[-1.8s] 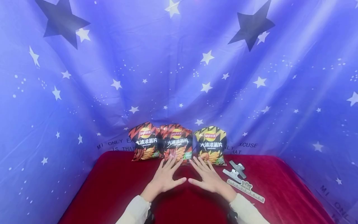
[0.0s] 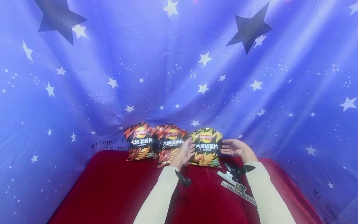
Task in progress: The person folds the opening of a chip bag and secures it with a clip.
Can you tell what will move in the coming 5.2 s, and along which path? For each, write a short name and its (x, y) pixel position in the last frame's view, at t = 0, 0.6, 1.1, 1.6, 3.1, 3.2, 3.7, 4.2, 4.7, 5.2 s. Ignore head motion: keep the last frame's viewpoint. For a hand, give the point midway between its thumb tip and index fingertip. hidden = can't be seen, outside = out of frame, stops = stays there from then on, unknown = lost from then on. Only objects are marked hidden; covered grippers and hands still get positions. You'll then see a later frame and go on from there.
yellow and black chip bag: (205, 147) (207, 148) (205, 141) (194, 149) (183, 157) (183, 158) (181, 160) stops
left hand: (197, 140) (198, 141) (194, 134) (181, 140) (174, 151) (174, 151) (169, 148) (179, 141) (188, 146) (189, 147)
right hand: (227, 143) (227, 143) (229, 133) (219, 143) (206, 154) (206, 155) (203, 156) (202, 157) stops

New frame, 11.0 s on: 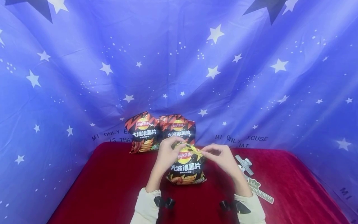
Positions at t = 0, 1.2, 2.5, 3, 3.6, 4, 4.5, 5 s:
glossy black bag clip: (242, 169) (242, 169) (242, 169) (235, 172) (234, 172) (233, 170) (229, 153) (216, 141)
right hand: (206, 153) (204, 151) (243, 163) (245, 168) (243, 169) (242, 168) (238, 152) (230, 139)

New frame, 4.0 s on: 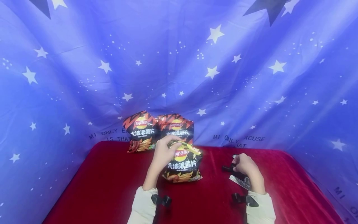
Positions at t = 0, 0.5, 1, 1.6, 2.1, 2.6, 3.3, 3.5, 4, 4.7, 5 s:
glossy black bag clip: (232, 169) (228, 153) (217, 141) (215, 140) (212, 142) (209, 145) (205, 148) (204, 149) (202, 150) (199, 151) (199, 150)
right hand: (240, 168) (236, 151) (228, 138) (226, 139) (223, 140) (219, 141) (215, 144) (213, 144) (210, 145) (207, 146) (206, 146)

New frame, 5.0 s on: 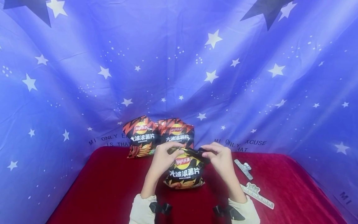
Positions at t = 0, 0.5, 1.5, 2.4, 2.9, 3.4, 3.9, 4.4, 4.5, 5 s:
glossy black bag clip: (197, 154) (196, 154) (195, 154) (195, 154) (195, 154) (194, 154) (192, 150) (194, 147) stops
left hand: (189, 149) (186, 150) (188, 150) (189, 151) (188, 151) (188, 151) (184, 148) (175, 149) (177, 154) (179, 158)
right hand: (206, 151) (206, 151) (205, 150) (204, 152) (204, 151) (203, 152) (207, 157) stops

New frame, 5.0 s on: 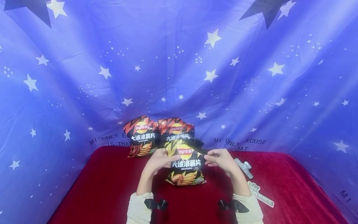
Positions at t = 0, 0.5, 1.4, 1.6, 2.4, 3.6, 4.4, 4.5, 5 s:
yellow and black chip bag: (186, 162) (185, 161) (140, 153) (130, 157) (118, 167) (117, 172) (118, 172) (118, 172) (112, 170)
glossy black bag clip: (195, 144) (196, 143) (154, 134) (145, 138) (132, 148) (130, 151) (131, 152) (131, 152) (134, 154)
left hand: (180, 157) (177, 155) (132, 140) (122, 143) (110, 153) (111, 158) (111, 155) (109, 153) (133, 135)
right hand: (209, 157) (210, 156) (166, 151) (156, 153) (142, 163) (139, 166) (141, 167) (142, 166) (164, 140)

